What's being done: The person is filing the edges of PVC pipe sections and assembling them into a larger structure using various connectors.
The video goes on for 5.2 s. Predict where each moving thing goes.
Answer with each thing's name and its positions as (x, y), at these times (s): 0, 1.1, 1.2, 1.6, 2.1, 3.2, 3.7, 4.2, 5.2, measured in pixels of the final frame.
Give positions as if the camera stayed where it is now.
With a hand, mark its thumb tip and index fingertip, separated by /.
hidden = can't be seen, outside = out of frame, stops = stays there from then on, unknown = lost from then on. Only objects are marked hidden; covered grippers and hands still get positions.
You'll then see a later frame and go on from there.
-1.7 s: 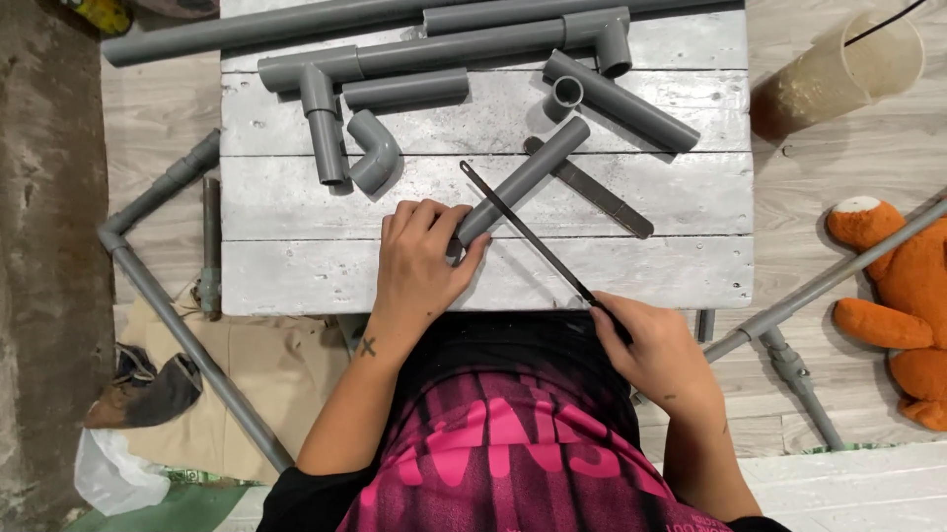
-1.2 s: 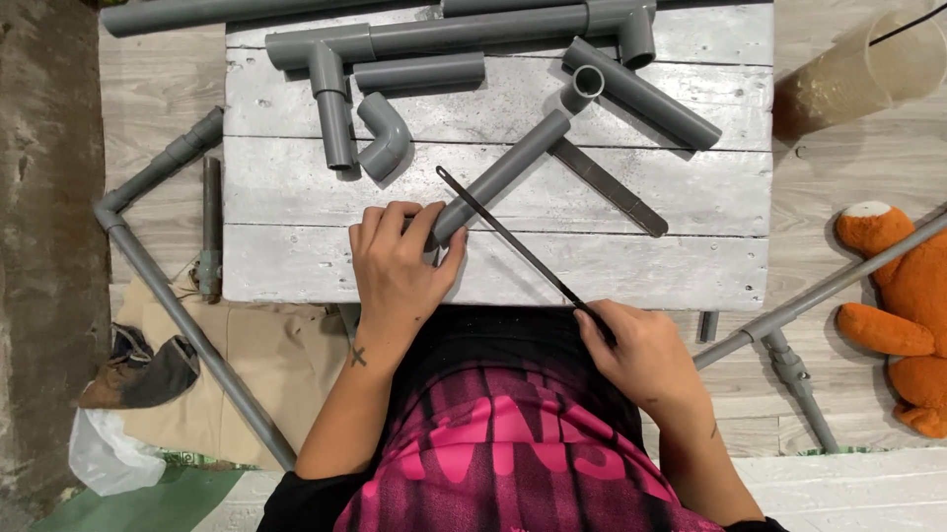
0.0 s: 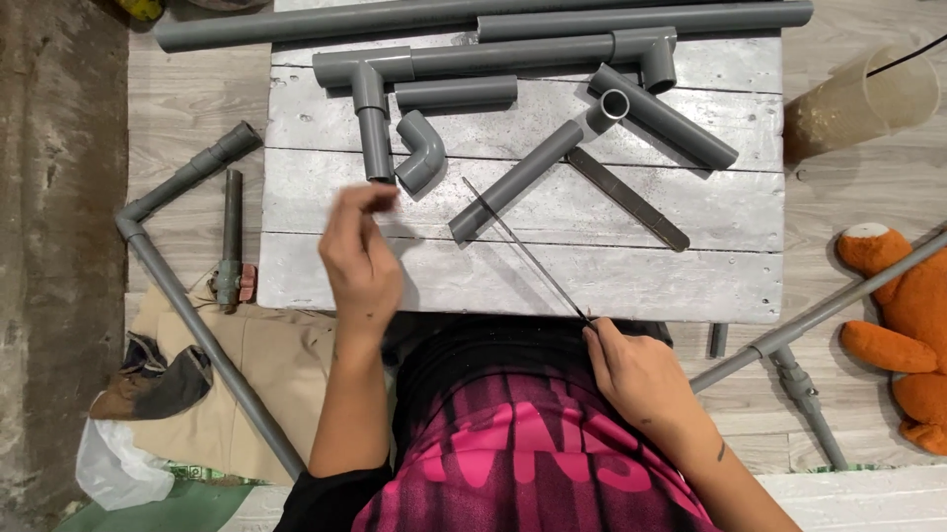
short gray PVC pipe: (515, 180) (518, 180) (518, 180) (516, 180) (516, 180) (512, 177) (514, 177) (585, 272) (805, 241)
hacksaw blade with black grip: (528, 253) (530, 251) (530, 251) (527, 250) (540, 245) (537, 241) (541, 235) (576, 212) (938, 254)
gray PVC elbow connector: (425, 152) (425, 152) (425, 152) (425, 152) (425, 152) (425, 152) (425, 152) (425, 152) (643, 244)
left hand: (364, 211)/(398, 187) (483, 231)/(466, 204) (481, 230)/(464, 203) (476, 229)/(461, 203) (470, 234)/(460, 200) (442, 230)/(445, 207) (469, 229)/(459, 197) (551, 294)/(556, 260) (626, 275)/(659, 254)
right hand: (590, 334)/(600, 348) (594, 330)/(601, 342) (594, 327)/(600, 341) (592, 326)/(591, 329) (599, 335)/(598, 324) (595, 333)/(608, 331) (598, 330)/(603, 325) (606, 271)/(647, 291) (744, 286)/(773, 289)

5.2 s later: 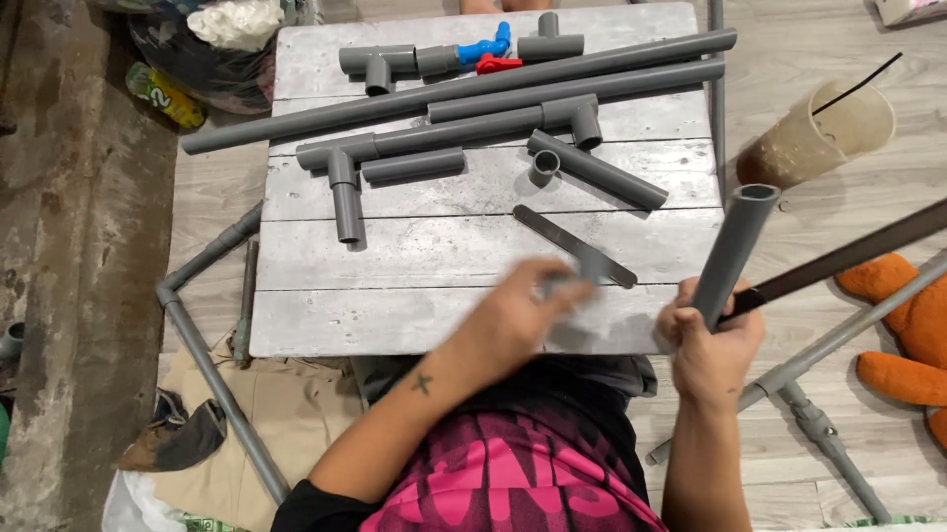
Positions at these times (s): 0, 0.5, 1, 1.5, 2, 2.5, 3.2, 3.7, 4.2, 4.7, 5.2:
short gray PVC pipe: (729, 259) (744, 257) (739, 258) (730, 259) (730, 257) (730, 256) (752, 259) (832, 283) (825, 283) (813, 280) (802, 280)
hacksaw blade with black grip: (851, 257) (838, 246) (821, 247) (814, 247) (809, 250) (822, 241) (867, 230) (895, 284) (883, 285) (878, 282) (874, 277)
gray PVC elbow connector: (577, 275) (649, 319) (651, 323) (647, 324) (647, 323) (648, 320) (665, 324) (718, 343) (715, 338) (708, 336) (700, 335)
flat dark metal file: (574, 245) (574, 245) (574, 245) (574, 245) (574, 245) (574, 245) (585, 248) (674, 261) (668, 250) (681, 249) (681, 249)
left hand: (571, 305)/(592, 282) (552, 355)/(555, 296) (500, 295)/(480, 233) (474, 288)/(426, 233) (499, 299)/(476, 238) (561, 334)/(539, 264) (543, 220)/(553, 226) (637, 256)/(654, 226) (647, 295)/(628, 240) (650, 299)/(628, 226) (633, 292)/(591, 217)
right hand: (683, 306)/(719, 307) (665, 304)/(691, 296) (670, 302)/(688, 292) (662, 303)/(683, 293) (665, 301)/(685, 293) (666, 298)/(686, 285) (687, 297)/(713, 289) (750, 322)/(774, 302) (744, 317)/(757, 307) (736, 315)/(751, 300) (728, 315)/(739, 304)

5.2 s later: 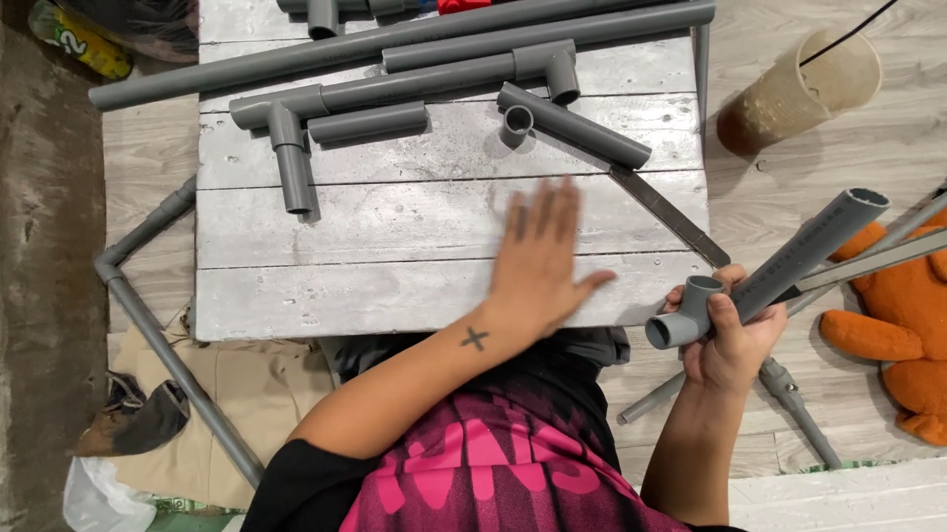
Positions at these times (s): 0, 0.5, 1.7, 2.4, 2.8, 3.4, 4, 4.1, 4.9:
short gray PVC pipe: (799, 260) (799, 259) (793, 254) (787, 258) (788, 260) (786, 258) (782, 260) (783, 259) (780, 269)
hacksaw blade with black grip: (879, 260) (862, 264) (835, 267) (818, 273) (814, 276) (808, 276) (800, 277) (802, 277) (794, 288)
left hand: (617, 270)/(573, 185) (538, 223)/(496, 161) (515, 252)/(453, 183) (501, 282)/(454, 208) (432, 271)/(381, 211) (421, 313)/(391, 241) (338, 310)/(303, 247) (354, 316)/(317, 250) outside/(4, 259)

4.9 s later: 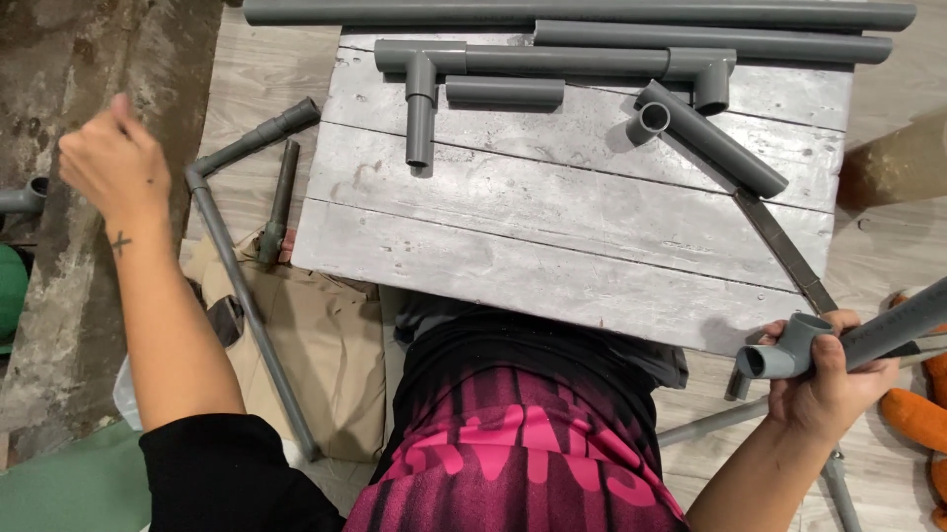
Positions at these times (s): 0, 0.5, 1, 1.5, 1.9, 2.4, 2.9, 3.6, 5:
short gray PVC pipe: (900, 325) (891, 308) (712, 219) (675, 232) (634, 257) (609, 224) (602, 176) stops
hacksaw blade with black grip: (925, 347) outside (913, 164) (834, 148) (680, 168) (724, 187) (649, 246) (652, 244) (595, 246)
gray PVC elbow connector: (786, 352) (764, 352) (630, 301) (568, 214) (536, 152) (526, 156) (524, 148) (424, 106) (390, 128)
left hand: (113, 94)/(123, 141) (126, 199)/(101, 121) (621, 343)/(631, 249) (554, 243)/(572, 199) (570, 227)/(588, 174) (558, 234)/(554, 209) (526, 171)/(528, 128) (426, 138)/(416, 79) (541, 217)/(537, 193)
right hand: (822, 333)/(836, 329) (797, 341)/(812, 326) (628, 264)/(665, 271) (639, 279)/(697, 293) (643, 295)/(706, 296) (736, 288)/(746, 299) (715, 334)/(703, 330) (716, 328)/(703, 323) (652, 337)/(641, 314)

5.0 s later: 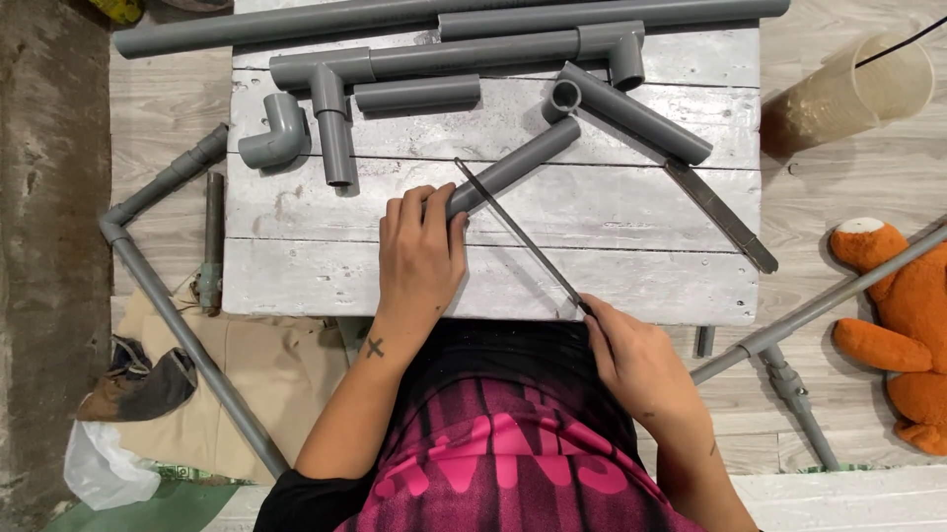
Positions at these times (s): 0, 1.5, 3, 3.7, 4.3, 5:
short gray PVC pipe: (511, 167) (486, 159) (482, 159) (489, 155) (469, 165) (483, 154)
hacksaw blade with black grip: (522, 235) (517, 221) (517, 217) (522, 216) stops
left hand: (463, 213)/(455, 189) (453, 211)/(441, 182) (400, 206)/(421, 193) (457, 206)/(444, 170) (412, 203)/(412, 165) (452, 206)/(442, 168)
right hand: (588, 319)/(575, 297) (584, 309)/(575, 288) (585, 302)/(577, 285) stops

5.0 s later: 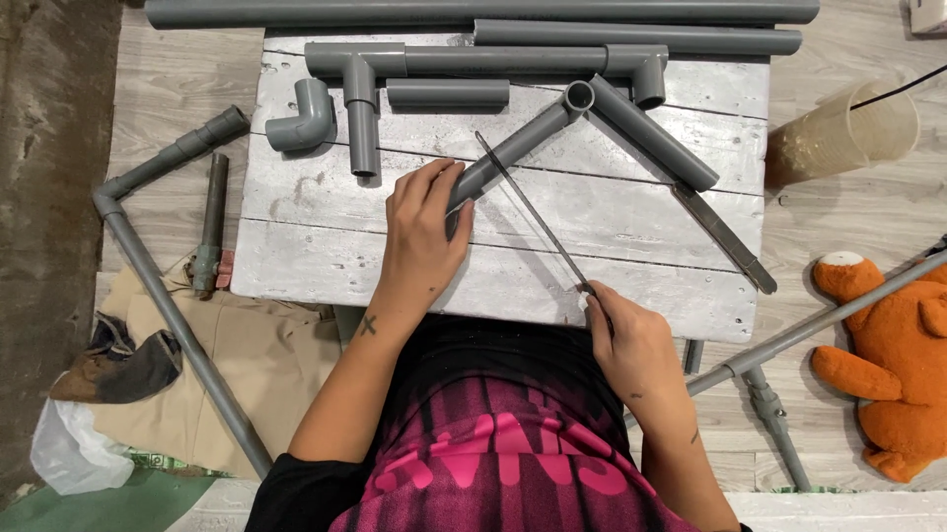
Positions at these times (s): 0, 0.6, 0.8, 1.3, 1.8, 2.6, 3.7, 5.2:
right hand: (593, 300)/(586, 283) (595, 299)/(602, 313) (599, 297)/(605, 312) (599, 299)/(606, 313) (583, 291)/(594, 301) (584, 290)/(591, 303) (579, 296)/(591, 306) (575, 302)/(584, 311)

